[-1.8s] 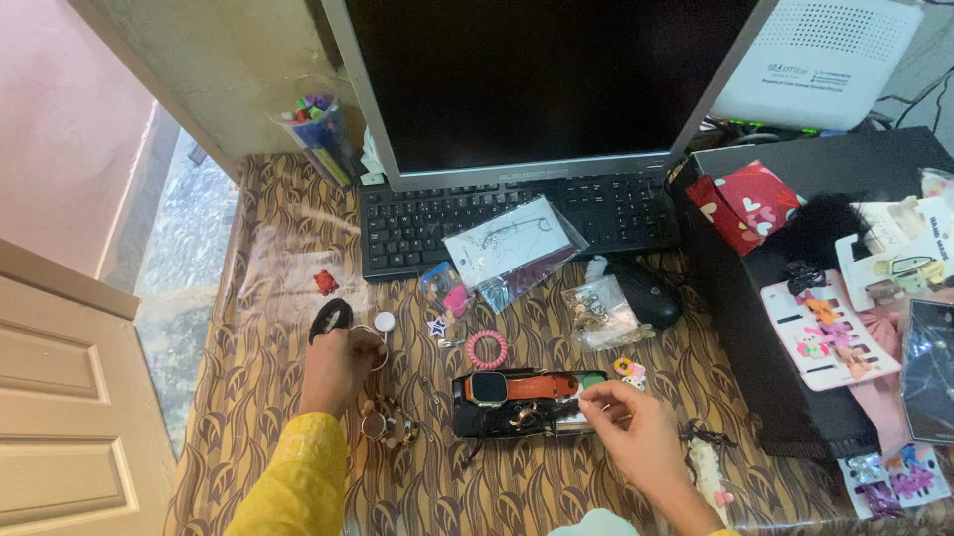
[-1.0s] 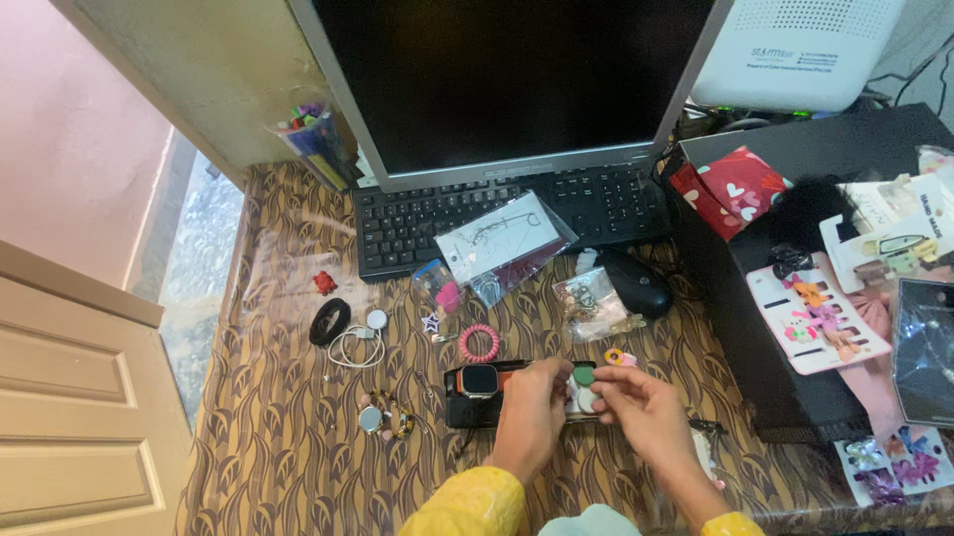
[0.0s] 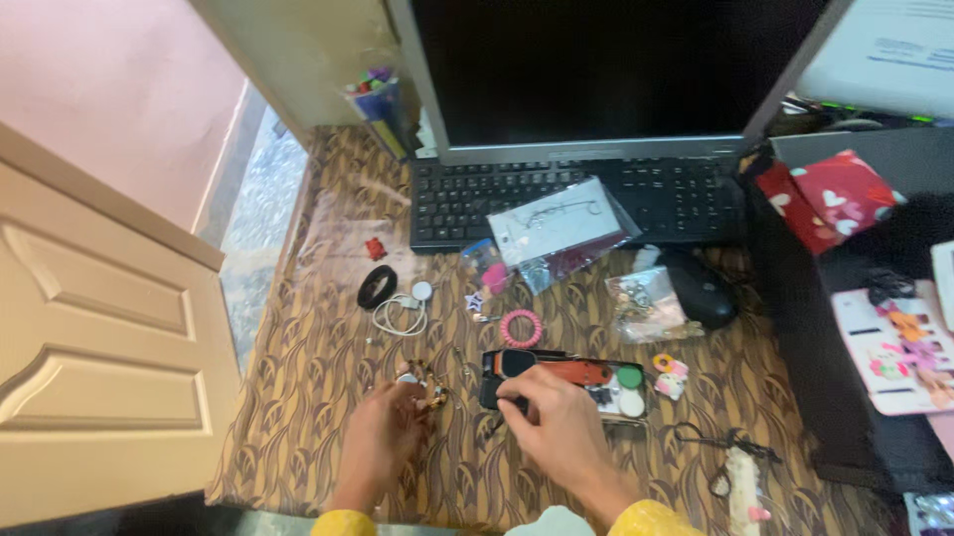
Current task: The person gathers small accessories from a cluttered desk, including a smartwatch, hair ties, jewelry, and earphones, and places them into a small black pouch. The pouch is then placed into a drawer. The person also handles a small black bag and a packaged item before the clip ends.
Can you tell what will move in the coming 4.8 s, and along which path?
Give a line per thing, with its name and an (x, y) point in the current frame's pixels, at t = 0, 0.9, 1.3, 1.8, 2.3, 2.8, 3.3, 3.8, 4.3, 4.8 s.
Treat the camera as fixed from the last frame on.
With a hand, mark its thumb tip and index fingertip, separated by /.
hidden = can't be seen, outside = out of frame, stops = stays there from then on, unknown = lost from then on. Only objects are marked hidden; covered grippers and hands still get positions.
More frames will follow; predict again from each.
small black pouch: (574, 390) (551, 381) (558, 379) (569, 388) (592, 440) (588, 421) stops
gold bracelet wristwatch: (411, 386) (474, 372) stops
long white packet with pink charm: (744, 491) (732, 468) (780, 472) (767, 392) (747, 389) (729, 385) stops
left hand: (418, 421)/(420, 394) (546, 377)/(536, 359) (591, 413)/(588, 389) (586, 420)/(598, 347) (616, 483)/(633, 415) (630, 450)/(626, 386) (489, 381)/(496, 358) (507, 353)/(515, 346) (613, 422)/(621, 390) (618, 420)/(624, 393)
right hand: (503, 406)/(505, 397) (714, 482)/(765, 447) (795, 468)/(795, 455) (762, 398)/(781, 372) (711, 347)/(691, 321) (603, 333)/(600, 308) (531, 358)/(534, 347) (639, 382)/(623, 373) (651, 430)/(641, 415) (662, 428)/(664, 409)

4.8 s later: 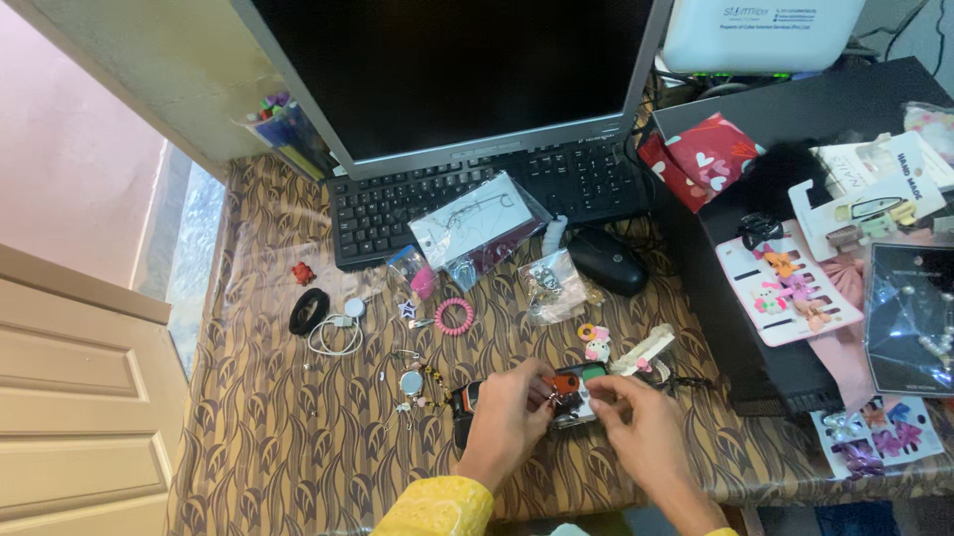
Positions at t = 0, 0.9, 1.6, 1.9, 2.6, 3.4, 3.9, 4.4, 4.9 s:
left hand: (548, 406)/(550, 379) (539, 391)/(544, 371) (399, 416)/(393, 392) (393, 412)/(388, 390) (394, 408)/(390, 386) (345, 412)/(342, 390) (329, 427)/(328, 410) (377, 415)/(392, 400) (494, 401)/(503, 398)
right hand: (593, 406)/(594, 387) (590, 403)/(589, 385) (574, 389)/(578, 386) (584, 390)/(583, 380) (592, 366)/(585, 360) (576, 388)/(577, 377) (571, 372)/(579, 363) (588, 383)/(595, 366) (553, 400)/(550, 382)

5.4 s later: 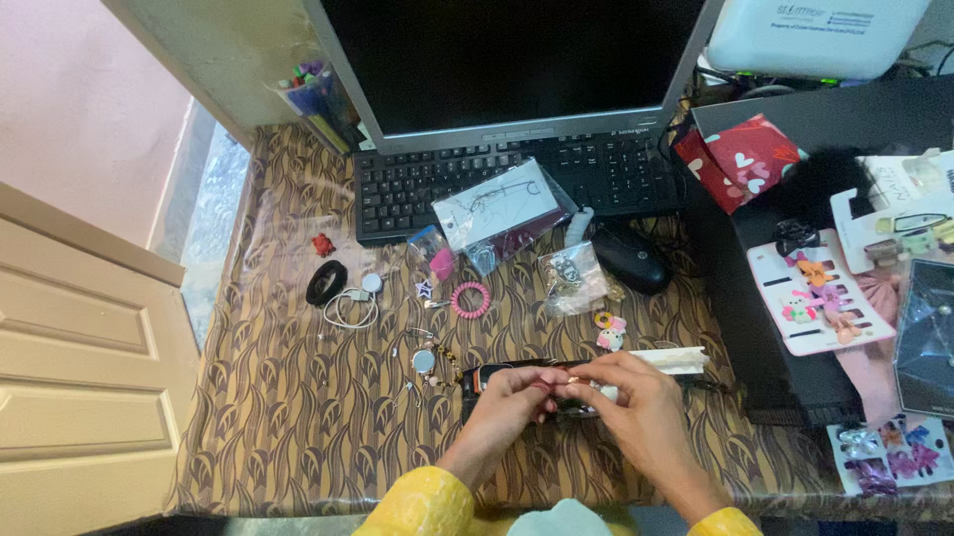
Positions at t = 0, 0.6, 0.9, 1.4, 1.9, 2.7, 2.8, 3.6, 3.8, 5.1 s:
left hand: (546, 381)/(567, 383) (303, 383)/(308, 374) (319, 400)/(316, 380) (432, 367)/(445, 357) (532, 382)/(544, 383) (354, 350)/(346, 327) (322, 345)/(303, 325) (379, 350)/(389, 328) (530, 376)/(535, 365) (397, 397)/(388, 381)
right hand: (574, 388)/(576, 369) (585, 384)/(597, 365) (585, 384)/(598, 369) (553, 383)/(552, 367) (553, 396)/(548, 377) (601, 386)/(607, 375) (606, 388)/(612, 375) (631, 382)/(631, 362) (632, 389)/(632, 369) (575, 430)/(571, 353)

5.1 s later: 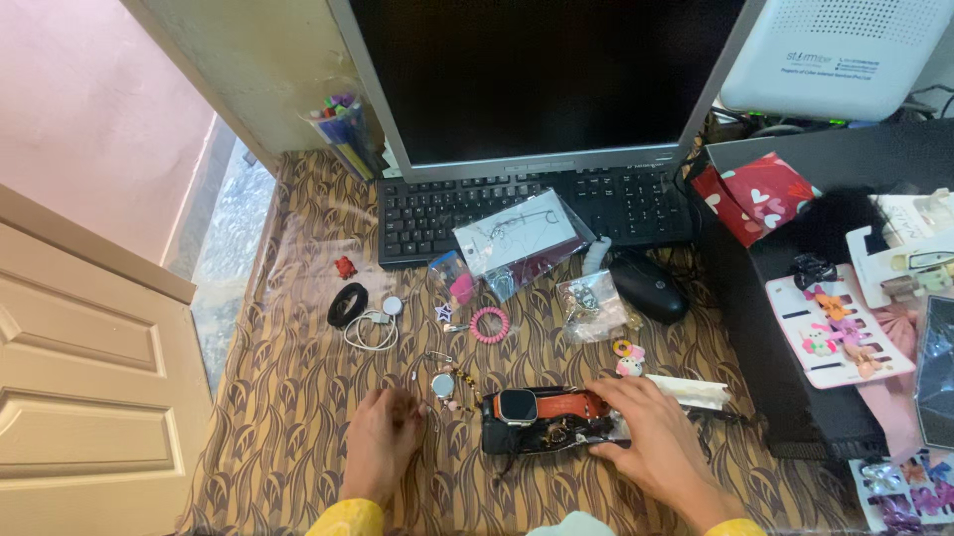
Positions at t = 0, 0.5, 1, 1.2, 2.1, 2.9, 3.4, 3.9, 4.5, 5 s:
thin metal pin: hidden hidden hidden (503, 386) (592, 398) (582, 394) (561, 390) (599, 402) (596, 396) (588, 390)
left hand: (415, 414)/(406, 397) (435, 418)/(421, 406) (427, 406)/(429, 394) (504, 383)/(506, 363) (413, 364)/(411, 349) (419, 361)/(423, 349) (527, 392)/(539, 392) (583, 409)/(587, 395) (581, 403)/(581, 395) (570, 391)/(573, 386)
right hand: (593, 452)/(589, 374) (586, 447)/(587, 372) (568, 415)/(588, 371) (579, 404)/(573, 384) (601, 406)/(602, 397) (587, 398)/(592, 387) (558, 405)/(555, 378) (620, 391)/(604, 389) (616, 398)/(601, 386) (611, 399)/(605, 386)

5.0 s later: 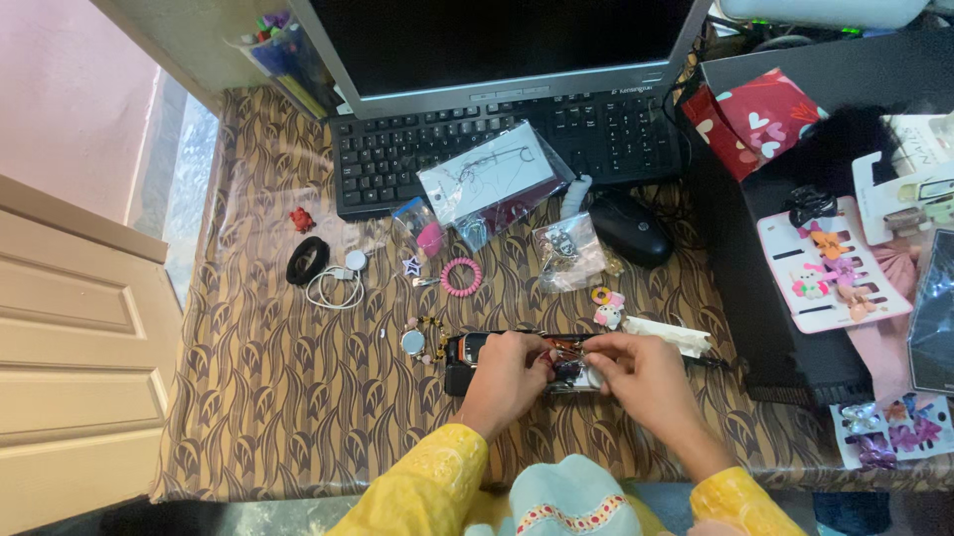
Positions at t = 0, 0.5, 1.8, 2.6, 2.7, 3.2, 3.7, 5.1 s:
gold bracelet wristwatch: (414, 342) (414, 342) (529, 333) (597, 348) (599, 351) (594, 347) (604, 321) (572, 385)
left hand: (548, 358)/(551, 352) (522, 345)/(533, 331) (495, 346)/(510, 329) (555, 387)/(551, 341) (557, 391)/(561, 352) (501, 327)/(512, 329) (513, 354)/(509, 326) (549, 388)/(553, 395)
right hand: (592, 362)/(586, 349) (582, 357)/(577, 344) (519, 348)/(511, 326) (649, 313)/(605, 328) (639, 320)/(618, 333) (631, 315)/(618, 320) (642, 321)/(622, 305) (577, 375)/(557, 371)

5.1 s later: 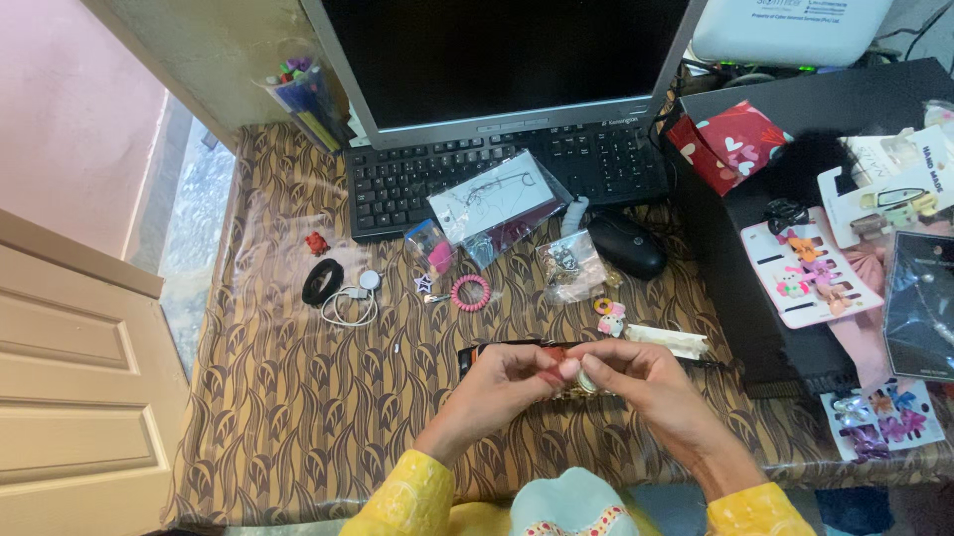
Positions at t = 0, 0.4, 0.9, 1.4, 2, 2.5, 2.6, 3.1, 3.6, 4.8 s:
gold bracelet wristwatch: (581, 380) (558, 372) (549, 376) (541, 386) (552, 381) (545, 359) (546, 357) (552, 364) (550, 357) (545, 360)
left hand: (564, 374)/(567, 383) (538, 361)/(539, 361) (511, 376)/(524, 372) (509, 372)/(528, 372) (527, 372)/(541, 368) (521, 359)/(530, 346) (524, 364)/(533, 346) (505, 373)/(525, 354) (518, 350)/(518, 334) (522, 399)/(503, 350)
right hand: (588, 362)/(569, 362) (585, 377)/(569, 355) (580, 377)/(579, 366) (558, 394)/(549, 360) (550, 409)/(538, 369) (563, 363)/(549, 348) (562, 362)/(547, 346) (564, 369)/(557, 351) (560, 380)/(567, 350) (549, 380)/(557, 362)

